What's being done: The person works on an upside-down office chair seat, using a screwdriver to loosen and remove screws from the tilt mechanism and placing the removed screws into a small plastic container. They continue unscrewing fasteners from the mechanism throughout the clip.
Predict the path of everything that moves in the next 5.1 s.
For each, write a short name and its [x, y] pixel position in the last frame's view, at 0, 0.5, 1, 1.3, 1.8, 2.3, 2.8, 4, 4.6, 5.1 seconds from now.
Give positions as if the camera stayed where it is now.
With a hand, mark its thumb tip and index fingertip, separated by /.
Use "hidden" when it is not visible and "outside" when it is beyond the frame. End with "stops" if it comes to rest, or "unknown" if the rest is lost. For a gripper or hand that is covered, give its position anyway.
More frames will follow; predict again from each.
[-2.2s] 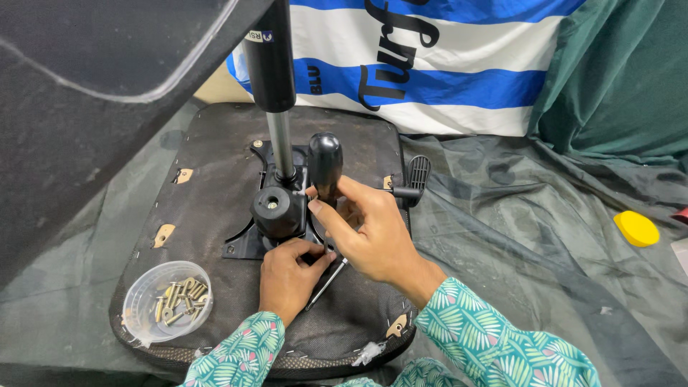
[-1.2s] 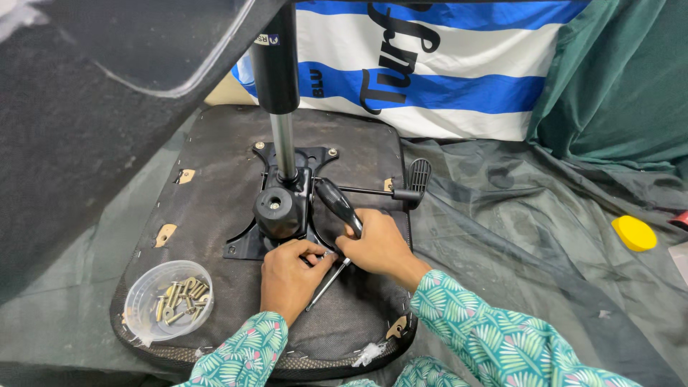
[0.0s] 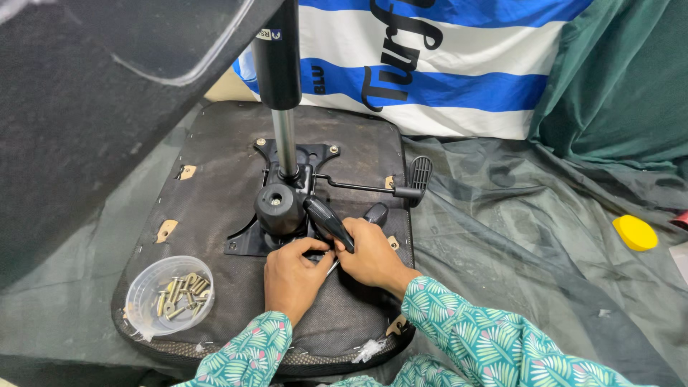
black-handled screwdriver: [339, 234] [366, 183] [372, 168] [362, 178] [343, 181] [331, 197] [325, 180] [339, 232] stops
right hand: [339, 244]/[338, 241] [356, 189]/[353, 205] [361, 165]/[353, 164] [351, 179]/[344, 178] [326, 192]/[327, 177] [301, 211]/[327, 201] [314, 202]/[324, 189] [337, 249]/[345, 247] stops

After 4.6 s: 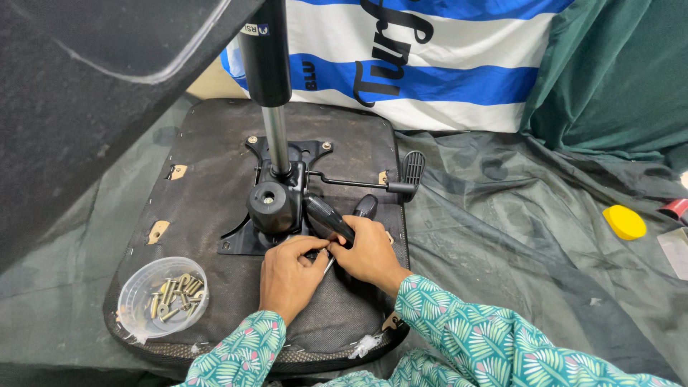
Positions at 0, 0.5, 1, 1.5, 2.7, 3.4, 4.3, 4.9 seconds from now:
black-handled screwdriver: [339, 228] [340, 227] [347, 194] [342, 162] [326, 181] [312, 188] [326, 169] [350, 182]
right hand: [331, 244]/[343, 243] [332, 244]/[342, 244] [333, 204]/[343, 211] [322, 165]/[328, 157] [305, 190]/[312, 179] [300, 202]/[310, 196] [313, 185]/[315, 176] [335, 188]/[333, 176]

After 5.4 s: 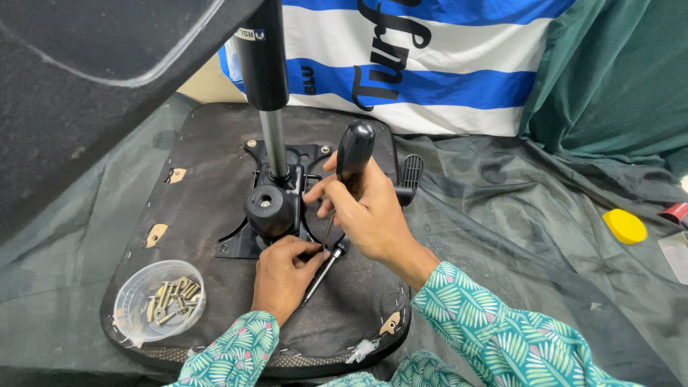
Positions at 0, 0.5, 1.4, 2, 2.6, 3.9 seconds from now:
black-handled screwdriver: [346, 177] [335, 171] [356, 166] [340, 178] [324, 176] [313, 230]
left hand: [326, 254]/[319, 249] [327, 253]/[317, 247] [325, 256]/[315, 243] [326, 252]/[318, 246] [324, 257]/[317, 249] [298, 260]/[294, 247]
right hand: [331, 180]/[327, 166] [323, 186]/[319, 156] [345, 170]/[342, 142] [329, 188]/[325, 154] [315, 194]/[313, 162] [300, 243]/[311, 241]

